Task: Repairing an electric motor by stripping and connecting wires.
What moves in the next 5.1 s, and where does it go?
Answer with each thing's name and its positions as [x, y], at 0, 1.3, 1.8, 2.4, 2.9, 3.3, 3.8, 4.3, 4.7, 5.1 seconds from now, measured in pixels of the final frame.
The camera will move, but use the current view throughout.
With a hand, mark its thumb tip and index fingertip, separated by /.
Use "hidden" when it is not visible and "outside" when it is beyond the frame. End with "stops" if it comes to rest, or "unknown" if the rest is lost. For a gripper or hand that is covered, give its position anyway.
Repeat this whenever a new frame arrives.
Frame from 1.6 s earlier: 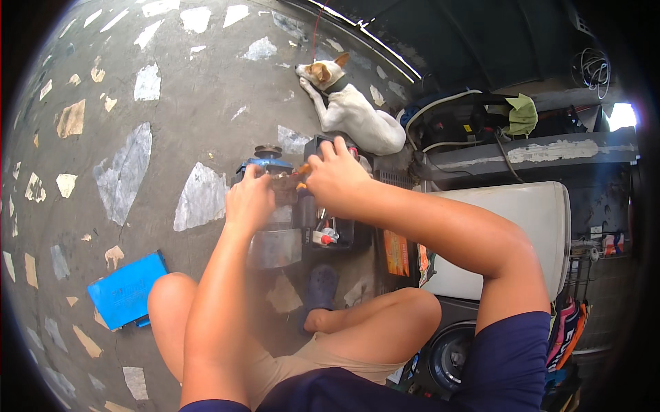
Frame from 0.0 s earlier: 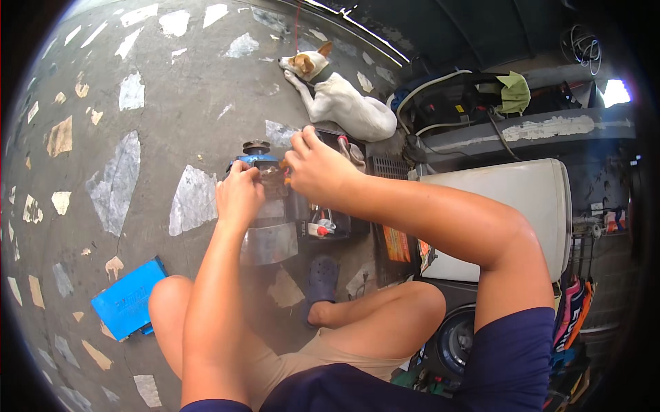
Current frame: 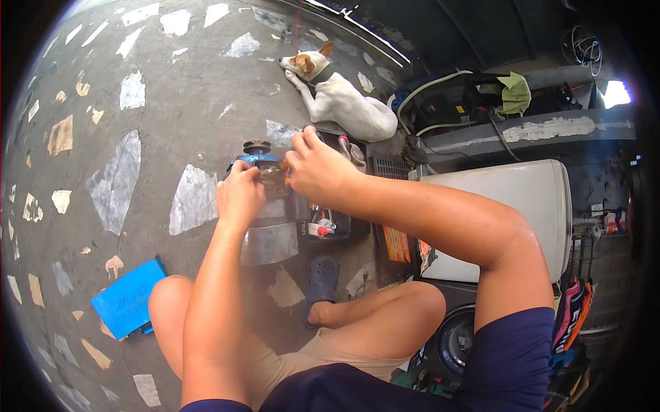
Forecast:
pliers with blue and orange handles: [286, 175] [315, 232] [286, 277] stops
piece of off-white wire: hidden hidden [229, 141] [250, 162] [267, 179] [265, 177] [270, 161] [264, 181] [250, 140] [264, 141]
left hand: [257, 183]/[257, 179] [239, 174]/[236, 171] [252, 157]/[240, 140] [259, 176]/[262, 167] [249, 183]/[254, 176] [255, 187]/[255, 178] [258, 186]/[256, 179] [253, 187]/[256, 178] stops
right hand: [302, 181]/[306, 168] [329, 252]/[335, 238] [302, 289]/[302, 279] [287, 179]/[286, 164] [280, 186]/[278, 182] [277, 176]/[278, 172] [274, 184]/[280, 180] [272, 182]/[273, 176] [265, 179]/[268, 172] [268, 179]/[269, 172]

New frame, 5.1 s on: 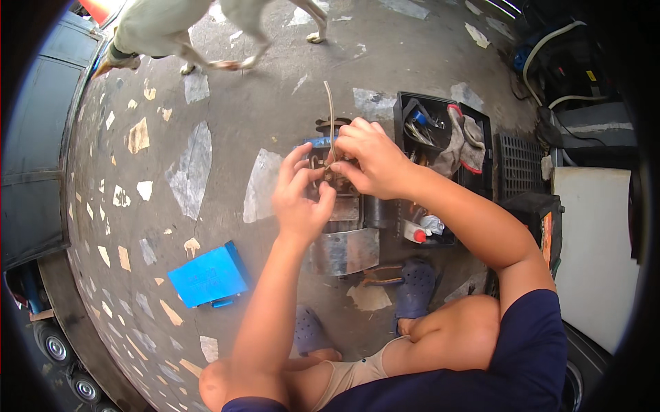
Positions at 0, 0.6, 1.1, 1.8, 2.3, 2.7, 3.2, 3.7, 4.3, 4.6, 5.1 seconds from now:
piece of off-white wire: [332, 118] [298, 165] [324, 160] [307, 159] [296, 159] [315, 165] [348, 126] [317, 126] [332, 163] [332, 167] [327, 163]
left hand: [322, 182]/[322, 172] [306, 175]/[311, 168] [316, 178]/[320, 171] [319, 179]/[317, 172] [318, 180]/[317, 170] [317, 179]/[317, 172] [320, 178]/[320, 169] [326, 173]/[322, 168] [325, 178]/[319, 170] [328, 178]/[320, 171] [333, 179]/[325, 170]
right hand: [341, 168]/[341, 159] [333, 185]/[326, 178] [335, 197]/[328, 191] [336, 192]/[337, 185] [329, 198]/[329, 186] [335, 189]/[332, 177] [339, 155]/[335, 141] [365, 158]/[359, 143] [349, 160]/[346, 152] [354, 167]/[347, 159] [348, 167]/[345, 159]

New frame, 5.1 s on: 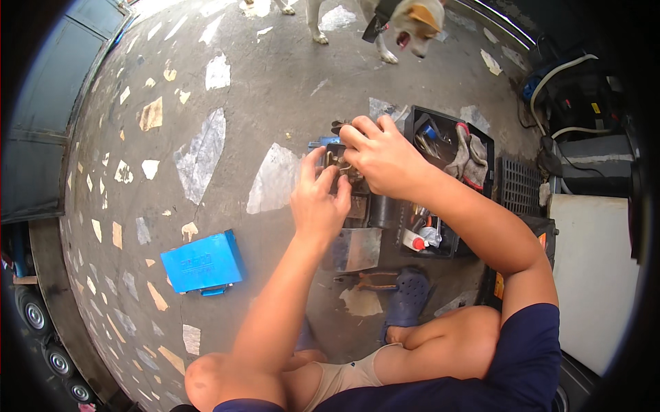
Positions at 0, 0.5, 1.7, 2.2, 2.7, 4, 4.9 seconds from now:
pliers with blue and orange handles: [369, 281] [369, 281] [367, 274] [418, 200] [396, 177] [393, 171] [404, 177]
piece of off-white wire: [341, 162] [359, 161] [352, 119] [372, 124] [389, 137] [389, 136] hidden
left hand: [345, 178]/[338, 168] [347, 173]/[342, 169] [342, 165]/[339, 159] [350, 165]/[350, 159] [353, 166]/[352, 161] [359, 162]/[357, 158] [352, 162]/[351, 157]
right hand: [361, 167]/[359, 160] [370, 167]/[363, 158] [386, 282]/[375, 272] [424, 227]/[433, 240] [402, 200]/[418, 208] [400, 196]/[411, 198] [401, 203]/[403, 199]

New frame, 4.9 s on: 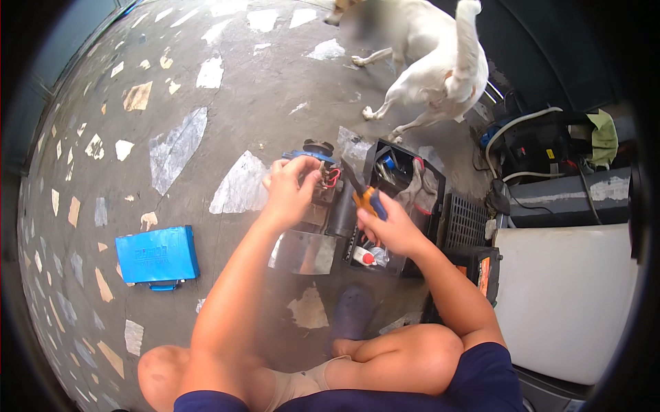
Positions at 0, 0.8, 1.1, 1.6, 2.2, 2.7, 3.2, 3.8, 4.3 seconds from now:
pliers with blue and orange handles: [364, 195] [338, 289] stops
thin black insulating sleeve: hidden hidden hidden [412, 270] [313, 168] [306, 166] [307, 166] [307, 164] hidden
left hand: [320, 176]/[319, 171] [306, 172]/[309, 164] [300, 167]/[300, 159] [312, 173]/[309, 165] [303, 170]/[301, 165] [304, 168]/[300, 167] [304, 167]/[300, 166] [309, 172]/[307, 168] [311, 174]/[310, 168]
right hand: [358, 216]/[360, 215] [381, 297]/[383, 293] [359, 324]/[367, 319] [415, 278]/[406, 268] [322, 180]/[317, 168] [316, 185]/[312, 163] [315, 184]/[315, 162] [316, 176]/[315, 164] [321, 181]/[320, 164]

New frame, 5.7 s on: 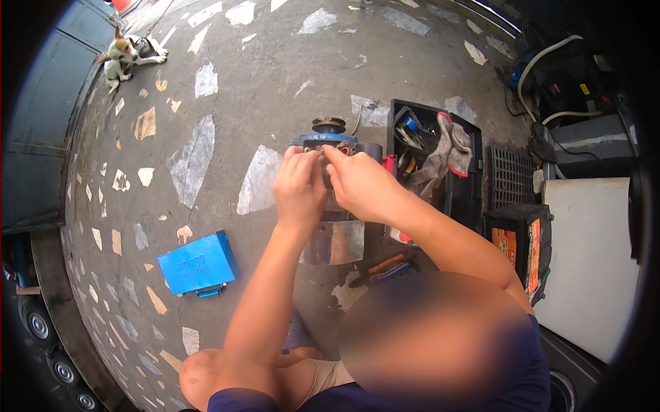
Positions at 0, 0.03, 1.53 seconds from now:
left hand: [319, 158]/[317, 154] [318, 158]/[316, 154] [302, 148]/[307, 153]

